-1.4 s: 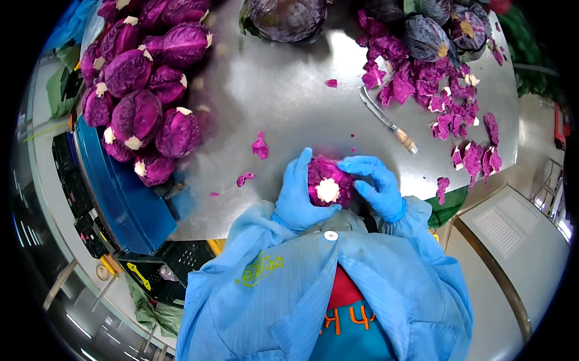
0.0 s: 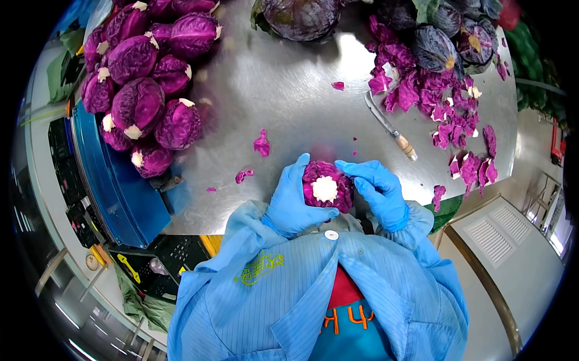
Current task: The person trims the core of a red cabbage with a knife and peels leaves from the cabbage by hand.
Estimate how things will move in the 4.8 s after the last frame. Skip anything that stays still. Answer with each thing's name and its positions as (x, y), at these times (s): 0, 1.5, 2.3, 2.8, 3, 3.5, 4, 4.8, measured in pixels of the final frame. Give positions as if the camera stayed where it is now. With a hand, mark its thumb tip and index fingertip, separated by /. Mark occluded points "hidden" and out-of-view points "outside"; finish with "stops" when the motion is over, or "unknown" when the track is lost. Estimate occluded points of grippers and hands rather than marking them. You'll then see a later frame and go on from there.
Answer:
peeled red cabbage: (327, 187) (321, 208) (320, 212) (320, 209) (320, 209) (319, 209) stops
left hand: (332, 214)/(305, 158) (311, 216)/(312, 195) (307, 198)/(309, 194) (307, 213)/(310, 188) (302, 210)/(308, 191) (304, 206)/(308, 187) (300, 206)/(306, 178) (303, 208)/(304, 189)
right hand: (353, 186)/(344, 167) (322, 200)/(313, 178) (316, 196)/(311, 183) (321, 192)/(313, 182) (318, 193)/(311, 184) (317, 191)/(311, 184) (317, 191)/(311, 183) (312, 190)/(309, 183)

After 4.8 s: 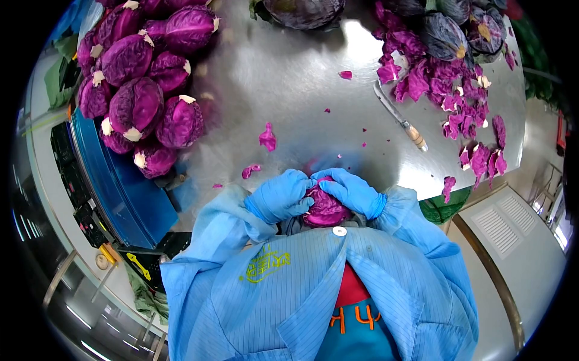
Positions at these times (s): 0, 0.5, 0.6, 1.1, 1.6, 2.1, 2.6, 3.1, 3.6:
left hand: (313, 204)/(314, 184) (309, 203)/(311, 185) (308, 201)/(310, 185) (312, 203)/(316, 183) (307, 204)/(312, 187) (309, 202)/(309, 185) (309, 201)/(307, 184) (311, 209)/(313, 191) (333, 220)/(319, 165)
right hand: (321, 185)/(318, 177) (321, 186)/(318, 177) (320, 186)/(317, 177) (316, 196)/(317, 180) (316, 195)/(318, 179) (315, 194)/(318, 179) (316, 194)/(319, 176) (320, 196)/(321, 178) (333, 198)/(335, 169)

